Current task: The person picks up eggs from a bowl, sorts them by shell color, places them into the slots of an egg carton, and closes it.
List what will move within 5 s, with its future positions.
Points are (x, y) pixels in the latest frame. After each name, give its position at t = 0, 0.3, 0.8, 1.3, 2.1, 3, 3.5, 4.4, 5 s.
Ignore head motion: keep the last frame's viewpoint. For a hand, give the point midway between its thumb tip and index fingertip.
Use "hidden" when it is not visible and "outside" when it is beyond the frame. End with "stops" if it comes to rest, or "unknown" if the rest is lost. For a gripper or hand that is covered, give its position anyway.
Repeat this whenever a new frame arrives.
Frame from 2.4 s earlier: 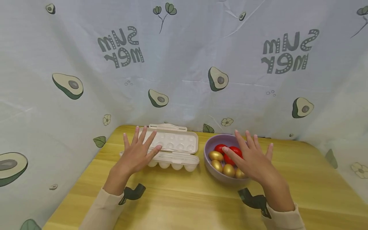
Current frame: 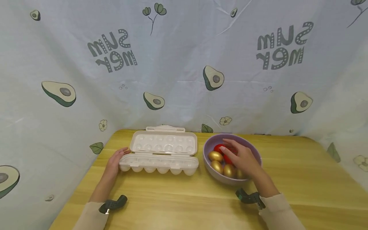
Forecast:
left hand: (130, 150) (130, 153) (132, 157) (131, 160) stops
right hand: (229, 146) (230, 146) (230, 148) (229, 149) (220, 151) (220, 156) (218, 159) (217, 161) (217, 157)

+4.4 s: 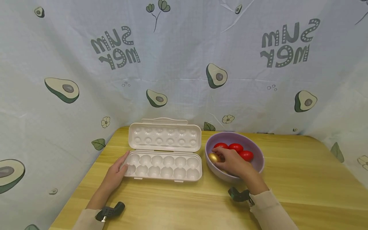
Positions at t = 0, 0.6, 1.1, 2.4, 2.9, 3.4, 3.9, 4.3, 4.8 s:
gold egg: (214, 157) (214, 156) (214, 152) (204, 151) (198, 158) (195, 165) (195, 167) (195, 170) (193, 173)
right hand: (220, 159) (219, 156) (220, 152) (209, 152) (202, 159) (200, 167) (201, 170) (198, 172) (197, 175)

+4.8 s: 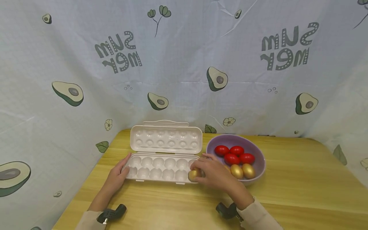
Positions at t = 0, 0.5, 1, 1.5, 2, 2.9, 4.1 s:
right hand: (198, 177) (198, 177) (198, 177) (198, 176) (205, 163) (226, 158) (230, 166)

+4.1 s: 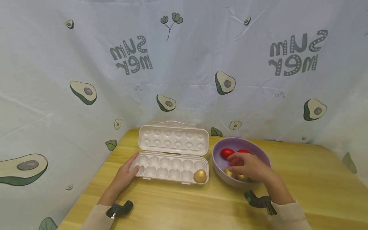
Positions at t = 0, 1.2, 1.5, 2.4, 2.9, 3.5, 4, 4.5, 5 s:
gold egg: (230, 172) (223, 167) (222, 164) stops
right hand: (235, 168) (229, 167) (228, 164) stops

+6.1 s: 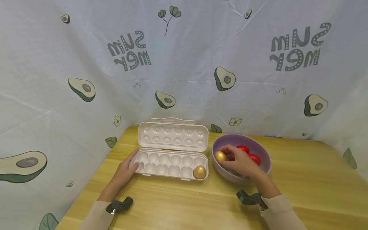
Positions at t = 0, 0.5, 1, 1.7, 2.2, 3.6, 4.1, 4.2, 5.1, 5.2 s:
gold egg: (220, 157) (219, 153) (217, 151) (209, 151) (202, 156) (190, 166) (189, 168) (189, 168) (185, 171) (185, 170)
right hand: (226, 158) (225, 154) (222, 152) (216, 152) (208, 157) (195, 167) (193, 168) (193, 168) stops

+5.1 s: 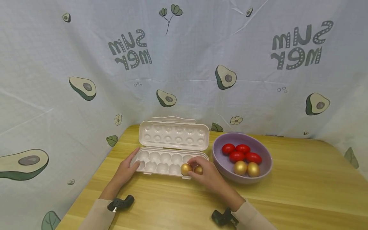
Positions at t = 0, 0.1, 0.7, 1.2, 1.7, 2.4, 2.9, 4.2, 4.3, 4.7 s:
right hand: (194, 170) (194, 170) (194, 170) (194, 169) (195, 167) (206, 155) (223, 145) (238, 147) (238, 147) (239, 150)

